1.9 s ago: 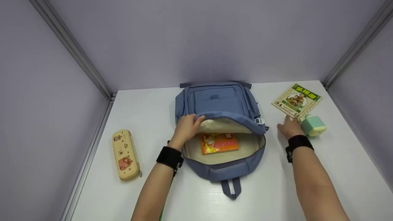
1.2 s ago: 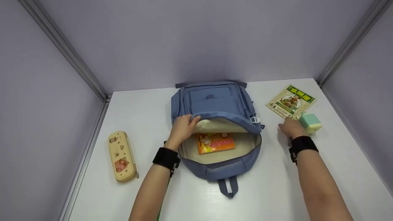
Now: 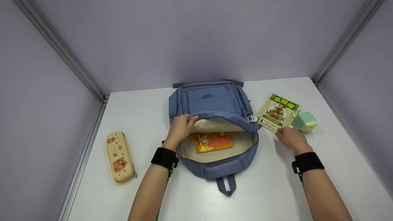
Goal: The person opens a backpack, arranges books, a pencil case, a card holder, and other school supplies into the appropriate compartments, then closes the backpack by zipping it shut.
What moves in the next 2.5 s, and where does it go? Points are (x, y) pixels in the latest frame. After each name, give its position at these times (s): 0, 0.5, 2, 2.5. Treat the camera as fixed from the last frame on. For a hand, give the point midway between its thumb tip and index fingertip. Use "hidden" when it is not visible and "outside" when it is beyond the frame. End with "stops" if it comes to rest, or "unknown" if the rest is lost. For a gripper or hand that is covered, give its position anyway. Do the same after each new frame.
green and cream illustrated book: (278, 114) (278, 113) (273, 110) (277, 97)
right hand: (276, 131) (280, 130) (286, 119) (292, 105)

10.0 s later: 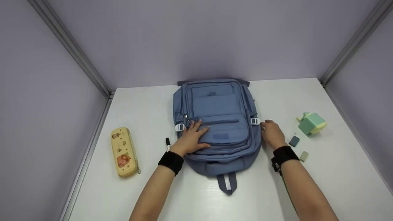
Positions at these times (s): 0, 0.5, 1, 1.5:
right hand: (261, 125) (263, 126) (263, 127) (263, 133)

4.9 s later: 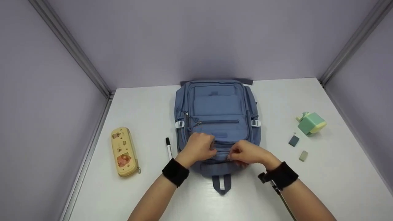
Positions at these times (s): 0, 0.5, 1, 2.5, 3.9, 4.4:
left hand: (213, 147) (224, 157) (223, 156) (195, 159) (173, 148) (178, 150)
right hand: (231, 159) (229, 158) (227, 152) stops

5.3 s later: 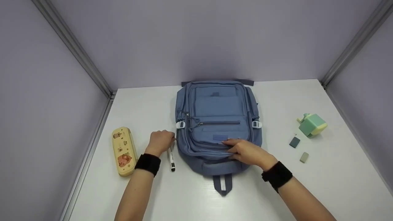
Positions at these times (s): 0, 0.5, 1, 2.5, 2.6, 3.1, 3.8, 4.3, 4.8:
left hand: (174, 138) (173, 129) (173, 125) (187, 114) (187, 114) (184, 117) (184, 120) (184, 128) (184, 134)
right hand: (229, 153) (228, 154) (228, 155) (229, 141) stops

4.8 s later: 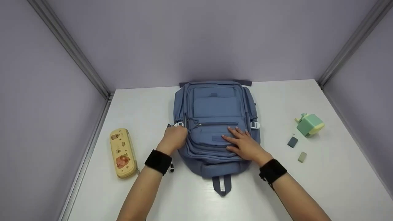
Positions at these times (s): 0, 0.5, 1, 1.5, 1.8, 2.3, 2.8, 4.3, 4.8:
left hand: (183, 135) (186, 141) (186, 143) (183, 144) (185, 143) (184, 143) (186, 141) (217, 151) (214, 143)
right hand: (225, 141) (225, 141) (224, 139) (223, 141) (222, 141) (223, 138) (225, 136) (225, 137) (215, 149)

